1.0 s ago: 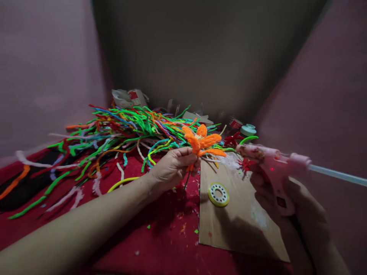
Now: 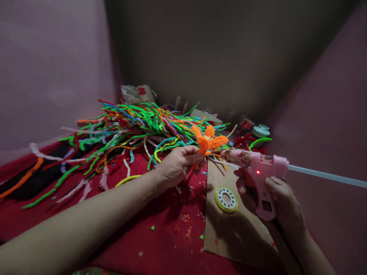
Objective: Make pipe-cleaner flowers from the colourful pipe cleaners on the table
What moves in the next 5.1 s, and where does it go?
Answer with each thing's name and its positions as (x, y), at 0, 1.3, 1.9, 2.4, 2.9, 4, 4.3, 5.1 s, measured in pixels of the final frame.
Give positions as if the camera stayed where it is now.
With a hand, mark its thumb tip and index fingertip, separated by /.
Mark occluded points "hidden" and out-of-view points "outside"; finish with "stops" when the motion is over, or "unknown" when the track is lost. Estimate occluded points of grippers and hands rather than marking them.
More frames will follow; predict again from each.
orange pipe-cleaner flower: (207, 142) (208, 143) (208, 143) (207, 141) (206, 140) (223, 162) (225, 163) (232, 170)
pink hot glue gun: hidden (262, 172) (262, 172) (261, 177) (262, 190) (294, 222) stops
left hand: (207, 157)/(203, 159) (208, 157)/(203, 160) (208, 157)/(203, 161) (207, 156)/(202, 160) (205, 155)/(203, 155) (223, 181)/(223, 179) (227, 184)/(226, 182) (226, 187)/(219, 188)

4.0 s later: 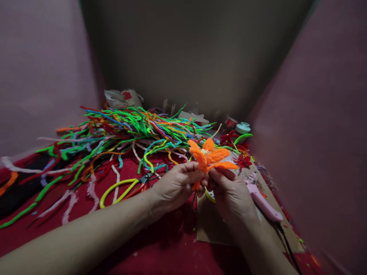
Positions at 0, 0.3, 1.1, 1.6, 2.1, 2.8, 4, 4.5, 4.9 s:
orange pipe-cleaner flower: (207, 157) (208, 158) (214, 164) (211, 168) (214, 176) (222, 177) (196, 142) (191, 138) (189, 139)
yellow and white thread spool: (210, 195) (210, 195) (210, 195) (210, 195) (210, 195) (210, 195) (213, 187) (209, 180) (210, 181)
left hand: (207, 174)/(207, 173) (210, 176)/(210, 175) (209, 179)/(204, 181) (209, 186)/(206, 183) (211, 197)/(220, 185) (215, 191)/(216, 204) (197, 159)/(198, 163) (191, 153)/(194, 157) (189, 153)/(192, 156)
right hand: (211, 171)/(211, 172) (222, 174)/(222, 174) (212, 179)/(208, 176) (205, 182)/(202, 174) (210, 190)/(210, 189) (217, 184)/(210, 183) (214, 185)/(204, 164) (207, 179)/(198, 164) (211, 174)/(202, 165)

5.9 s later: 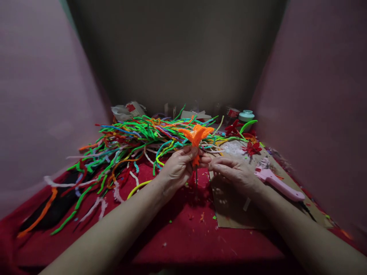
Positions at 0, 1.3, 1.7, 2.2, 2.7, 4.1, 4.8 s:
orange pipe-cleaner flower: (196, 137) (201, 144) (202, 145) (213, 154) (215, 154) (222, 151) (222, 152)
left hand: (200, 150)/(202, 152) (202, 157)/(205, 159) (205, 157)/(207, 159) (217, 166)/(217, 170) (215, 168)/(217, 174) (220, 169)/(210, 155) (211, 166)/(214, 165)
right hand: (213, 167)/(211, 172) (213, 169)/(207, 171) (217, 163)/(215, 165) (214, 164)/(212, 167) (212, 165)/(210, 167) (218, 158)/(214, 158) (215, 161)/(214, 154)

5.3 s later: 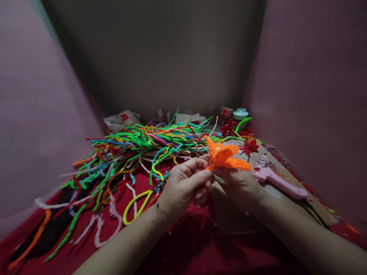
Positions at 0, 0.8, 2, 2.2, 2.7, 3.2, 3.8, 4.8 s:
orange pipe-cleaner flower: (221, 157) (220, 159) (213, 155) (214, 156) (215, 153) (216, 156) (215, 155) (221, 155)
left hand: (211, 171)/(210, 173) (213, 171)/(213, 175) (209, 171)/(206, 183) (210, 169)/(207, 184) (213, 172)/(213, 184) (210, 171)/(209, 187) (208, 172)/(207, 182) (212, 172)/(213, 180)
right hand: (214, 168)/(209, 163) (214, 168)/(211, 162) (209, 167)/(208, 167) (211, 168)/(210, 167) (213, 168)/(207, 165) (213, 170)/(207, 167) (207, 172)/(203, 163) (214, 166)/(212, 169)

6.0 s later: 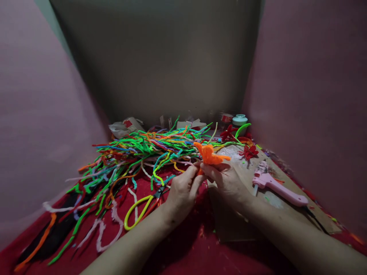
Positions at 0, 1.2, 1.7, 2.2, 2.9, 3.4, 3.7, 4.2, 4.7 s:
orange pipe-cleaner flower: (209, 157) (210, 155) (199, 155) (172, 155) (143, 163) (156, 174) (165, 172) (170, 195) (184, 186)
left hand: (205, 176)/(203, 179) (195, 167)/(188, 148) (183, 163)/(184, 162) (169, 169)/(163, 169) (115, 169)/(124, 172) (159, 206)/(151, 152) (178, 207)/(154, 148) (157, 160)/(166, 159) (167, 191)/(172, 196)
right hand: (202, 165)/(196, 167) (206, 166)/(201, 170) (198, 168)/(190, 167) (177, 167)/(169, 170) (151, 173)/(151, 184) (159, 184)/(159, 196) (164, 183)/(163, 199) (171, 204)/(159, 211) (187, 192)/(177, 194)

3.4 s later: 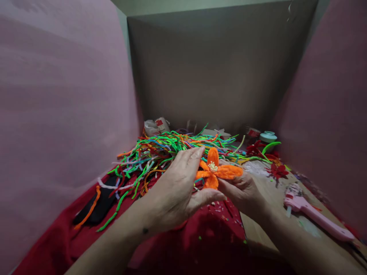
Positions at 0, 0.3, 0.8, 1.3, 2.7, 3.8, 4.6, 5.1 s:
orange pipe-cleaner flower: (213, 170) (219, 171) (228, 191) (236, 186) (242, 194) (251, 211) (247, 186) (244, 192)
left hand: (222, 197)/(211, 150) (232, 203)/(211, 148) (223, 158)/(222, 159) (226, 186)/(225, 193) (228, 186)/(226, 180) (267, 248)/(287, 195) (256, 215)/(263, 207) (251, 207)/(252, 165)
right hand: (213, 180)/(210, 190) (219, 180)/(215, 193) (230, 198)/(217, 203) (237, 193)/(226, 193) (241, 201)/(228, 198) (250, 223)/(240, 224) (238, 202)/(230, 203) (244, 207)/(233, 200)

